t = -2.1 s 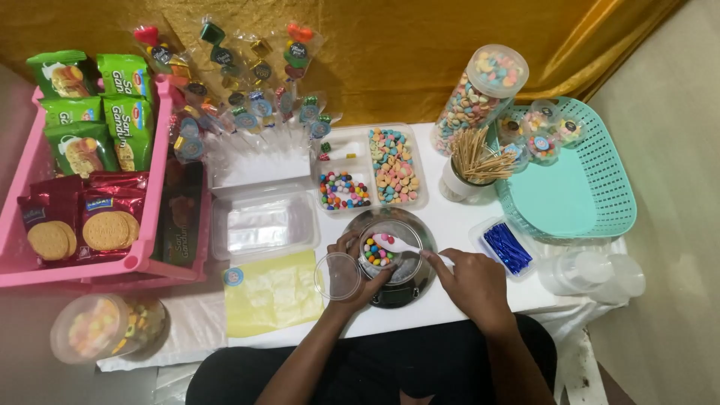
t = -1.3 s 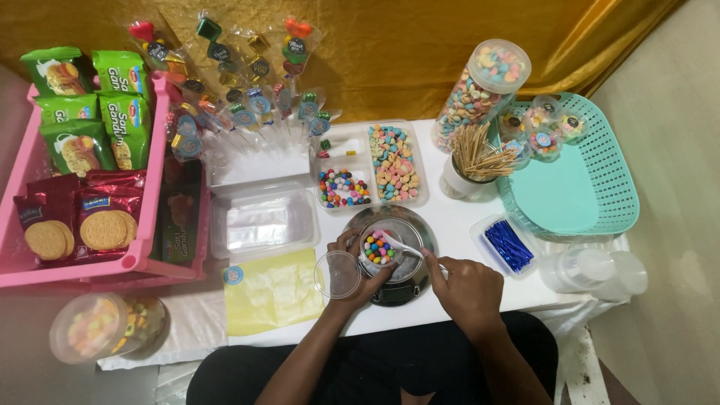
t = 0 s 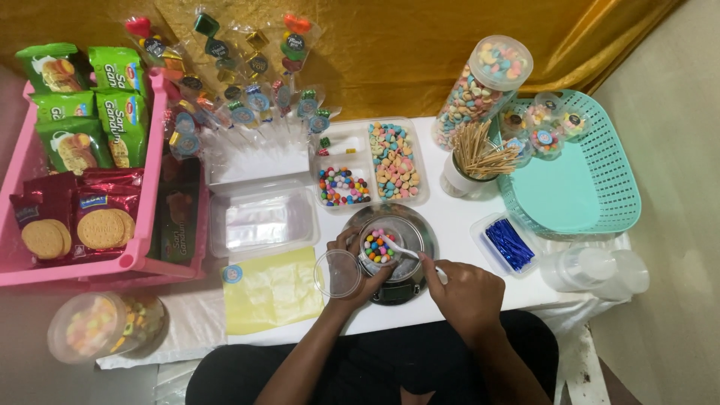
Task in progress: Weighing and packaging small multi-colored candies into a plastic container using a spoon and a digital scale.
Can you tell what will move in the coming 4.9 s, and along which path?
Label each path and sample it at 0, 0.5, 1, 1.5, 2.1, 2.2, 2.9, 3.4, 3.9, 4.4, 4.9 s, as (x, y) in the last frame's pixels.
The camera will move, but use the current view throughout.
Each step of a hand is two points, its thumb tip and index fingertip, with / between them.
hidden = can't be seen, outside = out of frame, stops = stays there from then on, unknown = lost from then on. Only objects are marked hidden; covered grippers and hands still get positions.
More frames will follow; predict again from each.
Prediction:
white plastic spoon: (409, 254) (407, 252) (411, 258) (405, 260) (412, 254) (411, 253) (380, 185) (369, 184) stops
right hand: (421, 260)/(436, 263) (417, 259)/(432, 262) (421, 263)/(431, 259) (412, 259)/(429, 257) (417, 257)/(435, 257) (419, 255)/(435, 253) (387, 186)/(388, 183) (378, 185)/(378, 181) (378, 182)/(382, 181) (372, 183)/(374, 182) (369, 184)/(373, 183)

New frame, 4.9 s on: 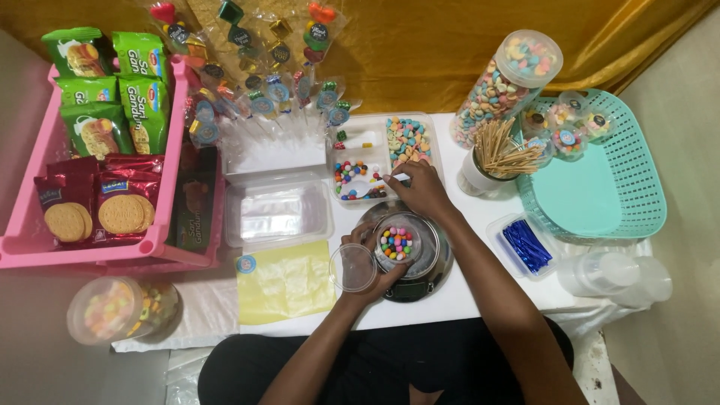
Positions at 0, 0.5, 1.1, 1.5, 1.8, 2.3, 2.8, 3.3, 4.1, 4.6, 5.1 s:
white plastic spoon: (381, 183) (384, 178) (419, 220) (430, 229) (433, 227) (439, 233) (442, 243) (434, 240) (436, 241) (439, 238) (436, 235)
right hand: (386, 180)/(390, 179) (386, 175)/(390, 175) (431, 212)/(432, 212) (443, 221)/(447, 218) (448, 219)/(455, 218) (453, 229)/(459, 228) (452, 240)/(456, 240) (443, 238)/(446, 236) (445, 238)/(450, 237) (452, 234)/(458, 233) (446, 236)/(449, 234)

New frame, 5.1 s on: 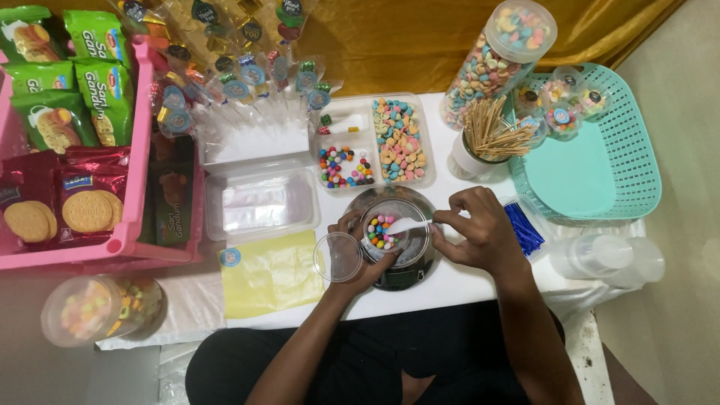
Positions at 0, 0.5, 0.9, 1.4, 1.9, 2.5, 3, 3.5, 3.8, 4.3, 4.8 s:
white plastic spoon: (423, 224) (423, 226) (425, 231) (425, 229) (422, 229) (406, 230) (410, 231) (419, 234) (425, 232) (420, 212) (421, 214)
right hand: (433, 224)/(436, 222) (427, 228)/(429, 226) (429, 233)/(434, 231) (432, 233)/(437, 230) (425, 227)/(435, 222) (406, 230)/(416, 225) (413, 238)/(419, 232) (423, 236)/(433, 233) (432, 232)/(440, 232) (434, 206)/(440, 207) (433, 205)/(451, 205)

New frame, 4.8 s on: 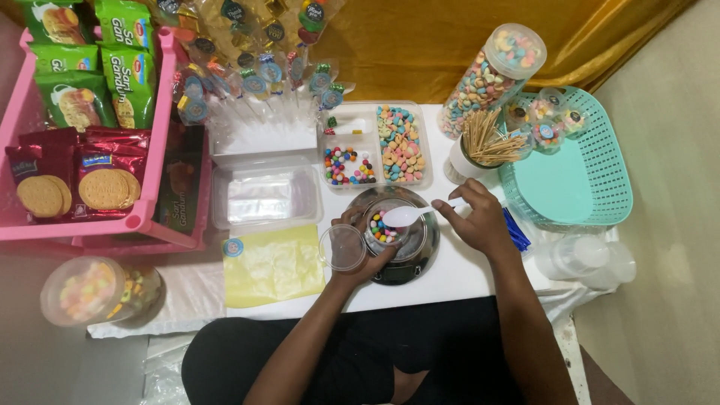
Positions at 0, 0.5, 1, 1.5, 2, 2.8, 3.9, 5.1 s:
white plastic spoon: (423, 210) (389, 166) (383, 161) (378, 159) (411, 182) (425, 216) (424, 224) (422, 223)
right hand: (436, 201)/(451, 203) (397, 166)/(412, 168) (386, 162)/(397, 161) (385, 159)/(393, 158) (417, 181)/(427, 184) (431, 217)/(442, 213) (437, 227)/(439, 222) (432, 226)/(438, 222)

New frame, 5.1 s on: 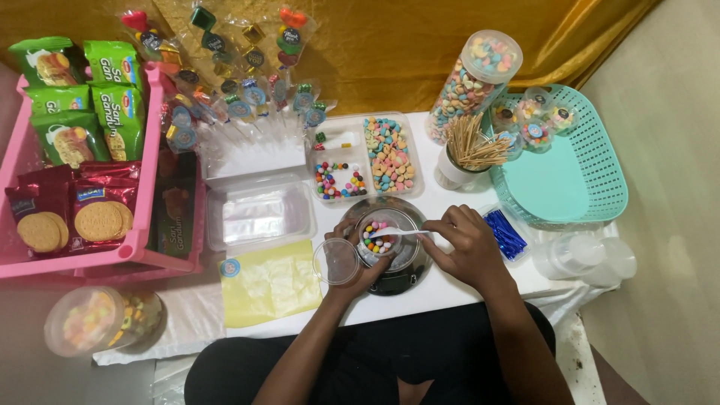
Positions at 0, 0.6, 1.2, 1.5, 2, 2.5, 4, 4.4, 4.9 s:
white plastic spoon: (409, 232) (392, 187) (365, 176) (360, 175) (358, 170) (381, 186) (410, 221) (420, 227) (410, 224)
right hand: (419, 234)/(425, 230) (401, 190)/(410, 187) (369, 175)/(385, 173) (365, 173)/(380, 172) (364, 169)/(377, 167) (391, 185)/(401, 183) (420, 223)/(425, 217) (426, 230)/(430, 223) (415, 228)/(420, 224)

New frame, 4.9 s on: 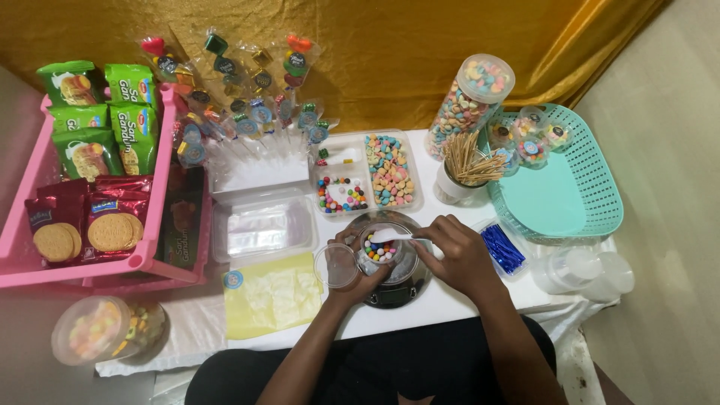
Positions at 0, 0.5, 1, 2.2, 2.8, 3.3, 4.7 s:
white plastic spoon: (407, 236) (413, 235) (413, 236) (364, 189) (423, 204) (442, 245) (442, 245)
left hand: (392, 265)/(374, 230) (392, 266)/(373, 231) (392, 265)/(373, 229) (391, 267)/(374, 234) (392, 272)/(357, 220) (387, 267)/(363, 229) (384, 269)/(351, 226)
right hand: (412, 241)/(418, 237) (421, 238)/(426, 235) (419, 239)/(425, 236) (372, 188)/(373, 188) (443, 216)/(439, 213) (448, 257)/(466, 249) (389, 240)/(394, 225)

